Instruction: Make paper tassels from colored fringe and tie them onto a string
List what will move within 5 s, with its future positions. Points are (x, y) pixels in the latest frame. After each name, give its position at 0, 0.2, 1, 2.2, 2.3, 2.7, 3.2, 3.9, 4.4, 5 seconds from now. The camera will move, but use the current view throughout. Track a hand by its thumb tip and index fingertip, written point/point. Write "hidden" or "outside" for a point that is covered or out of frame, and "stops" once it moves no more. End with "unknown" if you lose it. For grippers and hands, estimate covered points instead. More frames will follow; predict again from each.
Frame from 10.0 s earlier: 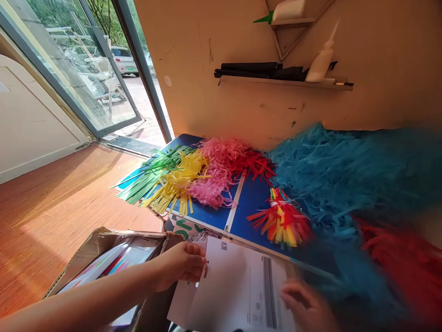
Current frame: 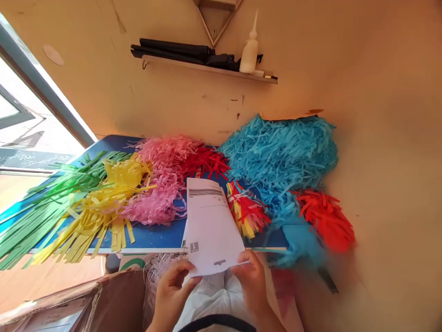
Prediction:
white printed packaging card: (211, 228) (214, 226) (214, 213) (215, 223) (214, 223) (207, 230) (205, 228) (214, 222) (231, 235) (257, 255)
left hand: (199, 274)/(194, 270) (204, 273)/(200, 274) (203, 278)/(202, 278) (211, 281)/(213, 285) (211, 283)/(213, 285) (210, 271)/(202, 257) (211, 270)/(208, 266) (199, 289)/(207, 274) unknown
right hand: (231, 265)/(240, 266) (228, 258)/(241, 262) (232, 259)/(239, 258) (227, 257)/(237, 260) (227, 257)/(238, 256) (225, 262)/(237, 254) (223, 263)/(235, 257) (235, 274)/(230, 267) (243, 282)/(248, 258) (296, 233)/(291, 235)

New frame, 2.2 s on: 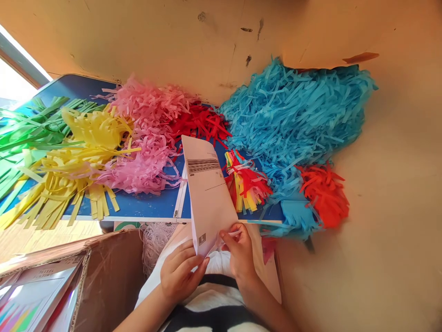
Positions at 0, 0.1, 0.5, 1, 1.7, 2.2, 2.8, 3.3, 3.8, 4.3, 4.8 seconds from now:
white printed packaging card: (209, 196) (208, 195) (200, 202) (198, 200) (209, 197) (229, 213) (258, 235) (255, 242) (249, 241) (242, 245) (238, 248)
left hand: (204, 255)/(206, 260) (204, 256)/(206, 260) (203, 243)/(195, 228) (204, 242)/(201, 236) (190, 272)/(199, 251) unknown
right hand: (222, 230)/(231, 232) (221, 230)/(232, 228) (218, 234)/(231, 226) (216, 234)/(229, 228) (231, 251)/(225, 241) (245, 274)/(252, 245) (305, 215)/(294, 214) (297, 220)/(289, 219) (284, 222)/(280, 221) (280, 222)/(274, 224) (274, 227)/(262, 223)

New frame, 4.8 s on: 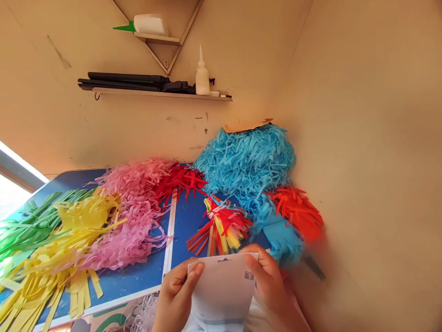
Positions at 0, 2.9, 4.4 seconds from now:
white printed packaging card: (221, 290) hidden outside
brown cardboard sheet: (249, 125) (318, 320) (274, 307)
right hand: (246, 257)/(240, 258) (383, 322)/(369, 318) (274, 292)/(279, 293)

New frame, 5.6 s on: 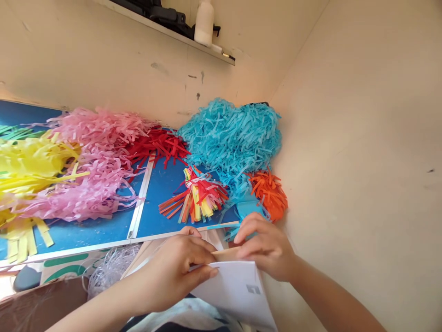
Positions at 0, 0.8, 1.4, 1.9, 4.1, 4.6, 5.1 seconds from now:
white printed packaging card: (233, 290) (229, 239) (228, 238) (226, 237) (152, 273) (154, 191) (147, 185)
brown cardboard sheet: (227, 254) (230, 217) (230, 218) (226, 219) (261, 203) stops
left hand: (220, 269)/(210, 288) (205, 239)/(204, 250) (207, 240)/(210, 247) (209, 243)/(206, 250) (79, 202)/(98, 188) (152, 226)/(168, 211) (123, 211)/(142, 191)
right hand: (244, 252)/(239, 253) (212, 247)/(213, 247) (213, 243)/(213, 244) (215, 243)/(223, 242) (219, 253)/(200, 243) (181, 208)/(183, 191) (181, 190)/(190, 172)

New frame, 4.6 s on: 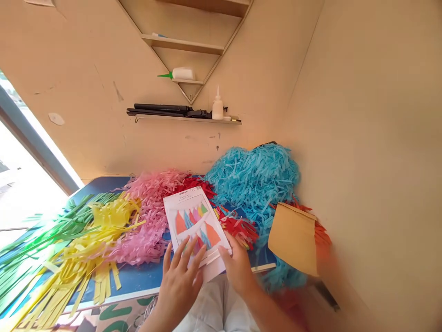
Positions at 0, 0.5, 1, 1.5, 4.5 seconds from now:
white printed packaging card: (197, 231) (191, 226) (192, 224) (217, 220) (243, 270)
multicolored paper tassel bundle: (238, 229) (238, 229) (235, 234) (242, 274) hidden
left hand: (197, 264)/(208, 248) (177, 249)/(189, 231) (174, 244)/(190, 232) (228, 237)/(230, 234) unknown
right hand: (219, 245)/(218, 228) (215, 228)/(220, 211) (228, 231)/(221, 214) (244, 256)/(246, 236) (260, 256)/(261, 235)

